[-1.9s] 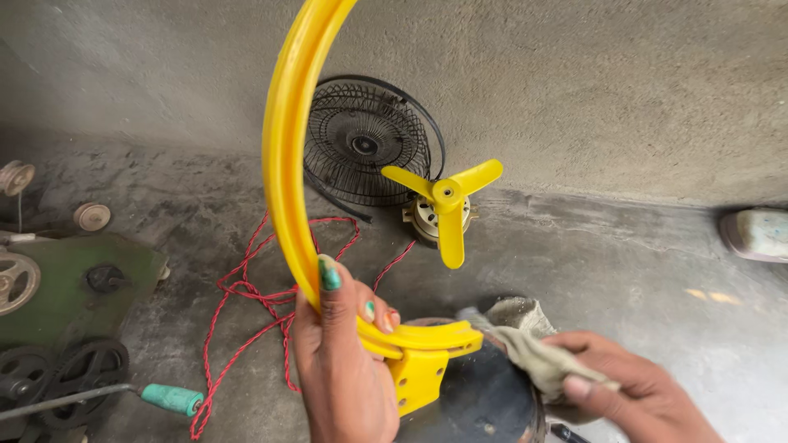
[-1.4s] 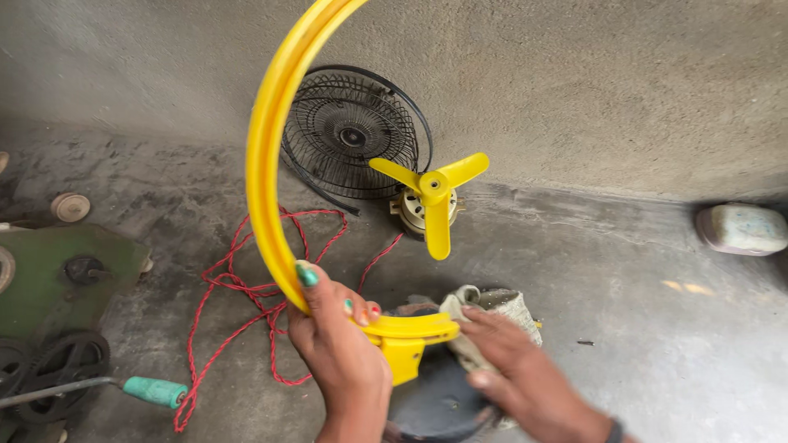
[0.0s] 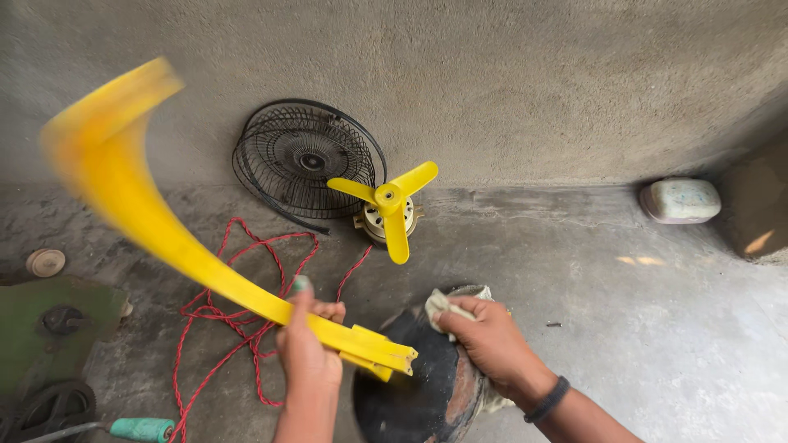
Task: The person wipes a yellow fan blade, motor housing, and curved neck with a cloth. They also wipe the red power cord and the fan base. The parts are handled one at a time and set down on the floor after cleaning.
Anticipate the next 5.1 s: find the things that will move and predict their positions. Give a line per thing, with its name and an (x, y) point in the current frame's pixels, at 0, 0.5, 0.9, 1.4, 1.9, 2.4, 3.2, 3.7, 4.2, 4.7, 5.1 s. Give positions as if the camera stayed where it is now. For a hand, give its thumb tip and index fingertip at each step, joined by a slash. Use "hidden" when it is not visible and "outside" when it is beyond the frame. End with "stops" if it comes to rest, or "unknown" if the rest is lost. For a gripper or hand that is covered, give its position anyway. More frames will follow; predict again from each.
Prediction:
yellow curved fan neck with black round base: (265, 305) (297, 274) (267, 280) (270, 284) (263, 291) (251, 288) (248, 297) (236, 301) (261, 300) (245, 268) (284, 266)
off-white cloth: (458, 315) (438, 340) (438, 299) (404, 353) (398, 364) (394, 361) (386, 378) (418, 362) (420, 375) (450, 351) (430, 386)
left hand: (302, 289)/(313, 305) (312, 292)/(339, 286) (305, 283)/(332, 280) (311, 276)/(335, 280) (305, 269)/(325, 278) (298, 275)/(298, 280) (307, 283)/(304, 289) (312, 291)/(286, 293) (350, 300)/(313, 298) (353, 282)/(300, 289) (381, 294)/(319, 295)
right hand: (436, 315)/(428, 308) (408, 395)/(420, 354) (431, 336)/(423, 299) (328, 367)/(318, 300) (400, 381)/(394, 358) (381, 283)/(381, 270) (370, 336)/(353, 315) (395, 398)/(388, 392) (411, 316)/(392, 300) (496, 297)/(472, 294) (415, 331)/(414, 313)

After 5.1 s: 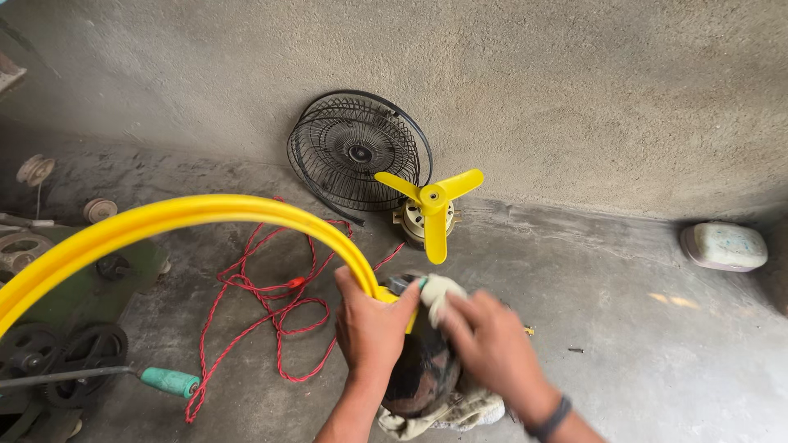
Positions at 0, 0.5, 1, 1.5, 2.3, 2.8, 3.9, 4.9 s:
yellow curved fan neck with black round base: (330, 239) (301, 236) (292, 253) (302, 268) (390, 240) (391, 243) (288, 264) (447, 294)
off-white cloth: (453, 375) (471, 371) (444, 378) (452, 388) (482, 352) (503, 336) (423, 399) (496, 340)
left hand: (418, 280)/(357, 272) (395, 263)/(338, 259) (389, 256)/(340, 257) (394, 263)/(348, 269) (440, 300)/(418, 261) (450, 314)/(425, 267) (372, 262)/(338, 261) (438, 345)/(449, 322)
right hand: (445, 321)/(446, 304) (464, 295)/(461, 284) (455, 329)/(463, 329) (467, 372)/(477, 361) (507, 328)/(488, 305) (527, 329)/(508, 315) (448, 369)/(429, 372) (538, 282)/(525, 281)

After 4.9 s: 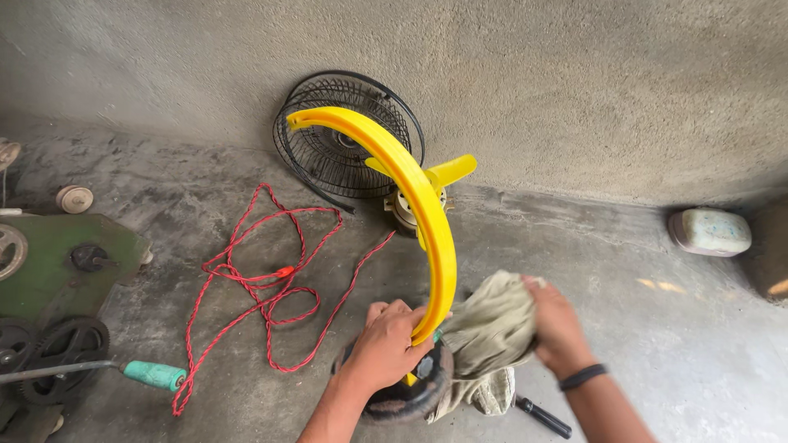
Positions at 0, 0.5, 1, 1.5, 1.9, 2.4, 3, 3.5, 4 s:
yellow curved fan neck with black round base: (441, 289) (420, 292) (443, 323) (390, 280) (338, 257) (340, 257) (345, 260) (335, 260) (346, 256)
off-white cloth: (489, 335) (484, 314) (442, 297) (487, 306) (444, 329) (456, 327) (451, 322) (464, 327) (460, 312)
left hand: (431, 341)/(442, 317) (408, 354)/(425, 345) (429, 364)/(429, 345) (399, 302)/(393, 299) (365, 259)/(353, 276) (371, 259)/(354, 280) (378, 251)/(370, 267) (368, 255)/(365, 272) (377, 257)/(373, 274)
right hand: (532, 277)/(518, 276) (515, 281)/(493, 266) (484, 264)/(461, 269) (544, 268)/(515, 251) (402, 369)/(403, 356) (396, 355)/(386, 333) (430, 345)/(428, 332) (416, 352)/(411, 333) (410, 334)/(409, 308)

